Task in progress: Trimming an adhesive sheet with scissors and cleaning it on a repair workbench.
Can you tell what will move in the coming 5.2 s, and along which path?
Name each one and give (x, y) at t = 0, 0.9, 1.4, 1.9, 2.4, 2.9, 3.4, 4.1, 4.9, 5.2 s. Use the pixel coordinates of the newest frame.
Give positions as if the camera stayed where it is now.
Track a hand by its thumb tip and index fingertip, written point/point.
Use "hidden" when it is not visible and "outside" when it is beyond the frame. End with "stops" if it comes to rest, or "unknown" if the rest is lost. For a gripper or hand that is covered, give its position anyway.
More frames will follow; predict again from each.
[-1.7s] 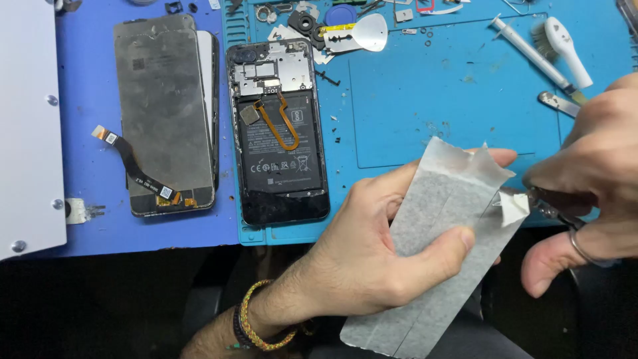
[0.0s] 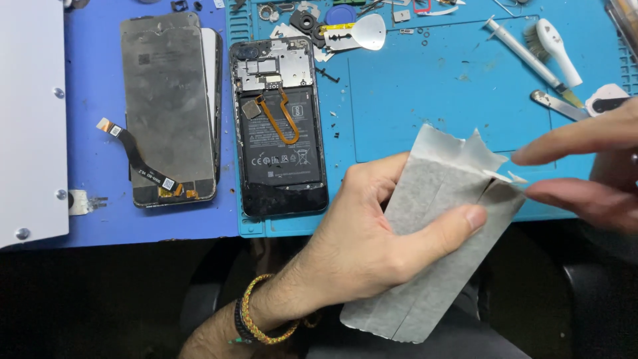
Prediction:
phone-shaped white adhesive sheet: (431, 249) (431, 251) (440, 249) (441, 250) (443, 247) (442, 250) (435, 252) (438, 252) (447, 250) (451, 248)
small metal scissors: hidden hidden (536, 108) (538, 156) (540, 202) (530, 215) (528, 216) (529, 210) (541, 221) (537, 227)
small white tape scrap: (509, 177) (524, 136) (496, 137) (503, 133) stops
left hand: (478, 213)/(472, 202) (471, 208)/(475, 182) (476, 201)/(479, 163) (484, 204)/(489, 177) (488, 216)/(476, 216) (489, 219)/(453, 232) (487, 224)/(457, 237) (487, 225)/(460, 237) (491, 233)/(472, 236) (496, 234)/(484, 233)
right hand: (533, 195)/(516, 156) (540, 124)/(539, 143) (501, 137)/(534, 126) unknown

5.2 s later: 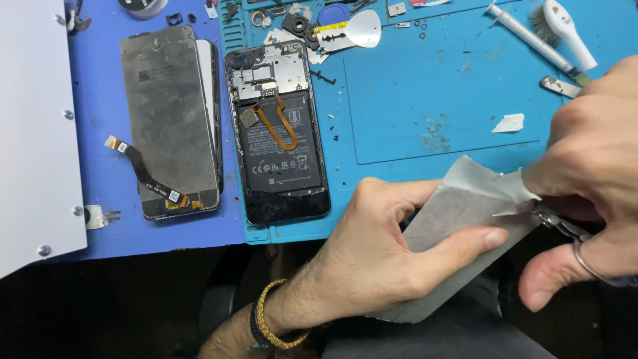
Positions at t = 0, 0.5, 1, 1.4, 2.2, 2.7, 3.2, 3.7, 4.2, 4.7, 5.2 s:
phone-shaped white adhesive sheet: (454, 249) (443, 251) (445, 252) (440, 254) (441, 252) (437, 250) (444, 253) (449, 248) (459, 270) (447, 240) (461, 251)
small metal scissors: (553, 219) (545, 194) (562, 207) (556, 208) (547, 208) (549, 192) (560, 202) (598, 123) (476, 149) (467, 151) (460, 153)
left hand: (499, 234)/(488, 233) (492, 228)/(464, 237) (493, 229)/(471, 235) (490, 230)/(466, 235) (489, 234)/(459, 244) (485, 226)/(456, 239) (494, 233)/(463, 245) (486, 218)/(495, 184) (509, 232)/(508, 175) (493, 211)/(470, 215) (509, 227)/(507, 162)
right hand: (521, 307)/(602, 201) (536, 271)/(575, 196) (549, 312)/(609, 205) (539, 303)/(589, 205) (525, 297)/(598, 183) (529, 269)/(587, 189) (536, 282)/(530, 200) (566, 191)/(580, 109) (514, 155)/(472, 44) (514, 151)/(440, 90) (497, 187)/(440, 110)

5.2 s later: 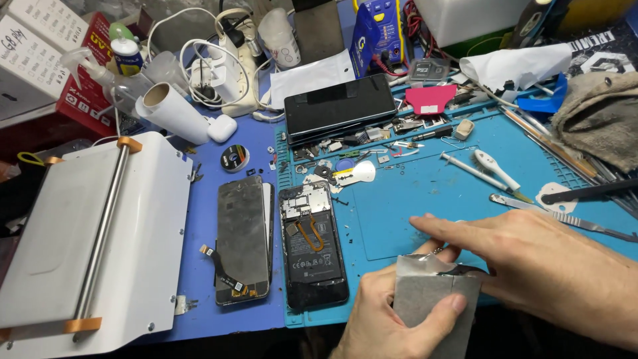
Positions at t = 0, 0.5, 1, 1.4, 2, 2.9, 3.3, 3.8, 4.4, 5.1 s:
phone-shaped white adhesive sheet: (434, 321) (430, 319) (417, 320) (425, 314) (427, 314) (421, 318) (418, 315) (423, 318) stops
small metal scissors: (439, 251) (441, 245) (556, 273) (552, 283) (536, 288) (526, 281) (541, 285) (514, 283) (524, 283) (539, 297)
left hand: (458, 299)/(455, 256) (453, 293)/(451, 240) (418, 271)/(431, 243) (440, 284)/(433, 286) (440, 287)/(427, 298) (436, 287)/(442, 289) (433, 286)/(435, 292) (438, 293)/(443, 289) (436, 292)/(443, 288) (442, 301)/(446, 290)
right hand: (475, 277)/(416, 222) (480, 267)/(434, 210) (560, 313)/(555, 279) (568, 335)/(586, 300) (546, 334)/(553, 294) (536, 328)/(533, 282) (545, 330)/(579, 281) (516, 332)/(546, 287) (529, 326)/(530, 291) (561, 353)/(545, 282)

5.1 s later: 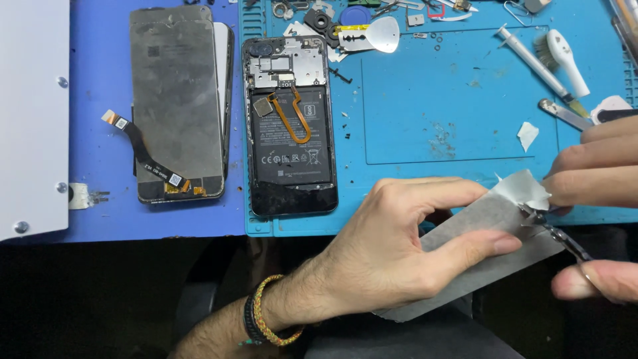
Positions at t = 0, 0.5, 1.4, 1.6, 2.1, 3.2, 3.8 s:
phone-shaped white adhesive sheet: (471, 257) (471, 257) (466, 259) (466, 259) (462, 265) (429, 275) (420, 279)
small metal scissors: (548, 225) (548, 223) (548, 221) (554, 217) (544, 226) (541, 220) (550, 239)
larger crumpled white tape strip: (523, 189) (526, 186) (513, 182) (521, 184) (511, 189) (517, 191) (521, 207)
left hand: (512, 237)/(506, 221) (513, 243)/(504, 226) (510, 242)/(500, 237) (510, 244)/(502, 235) (508, 251)/(505, 237) (521, 261)/(470, 272) (514, 289)/(475, 285)
right hand: (556, 281)/(558, 210) (547, 276)/(579, 222) (541, 271)/(546, 226) (551, 282)/(576, 227) (538, 289)/(587, 236) (534, 268)/(561, 224) (575, 298)/(547, 226)

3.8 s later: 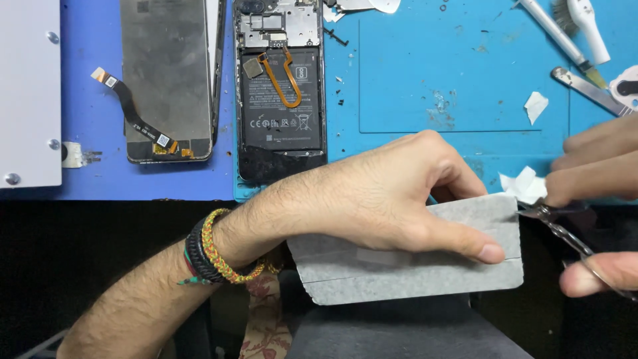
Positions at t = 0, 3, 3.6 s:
phone-shaped white adhesive sheet: (409, 251) (426, 147) (421, 160)
small metal scissors: (553, 219) hidden (592, 187)
larger crumpled white tape strip: (524, 185) hidden (562, 157)
left hand: (500, 258)/(463, 256) (454, 147)/(375, 29) (543, 95)/(554, 94)

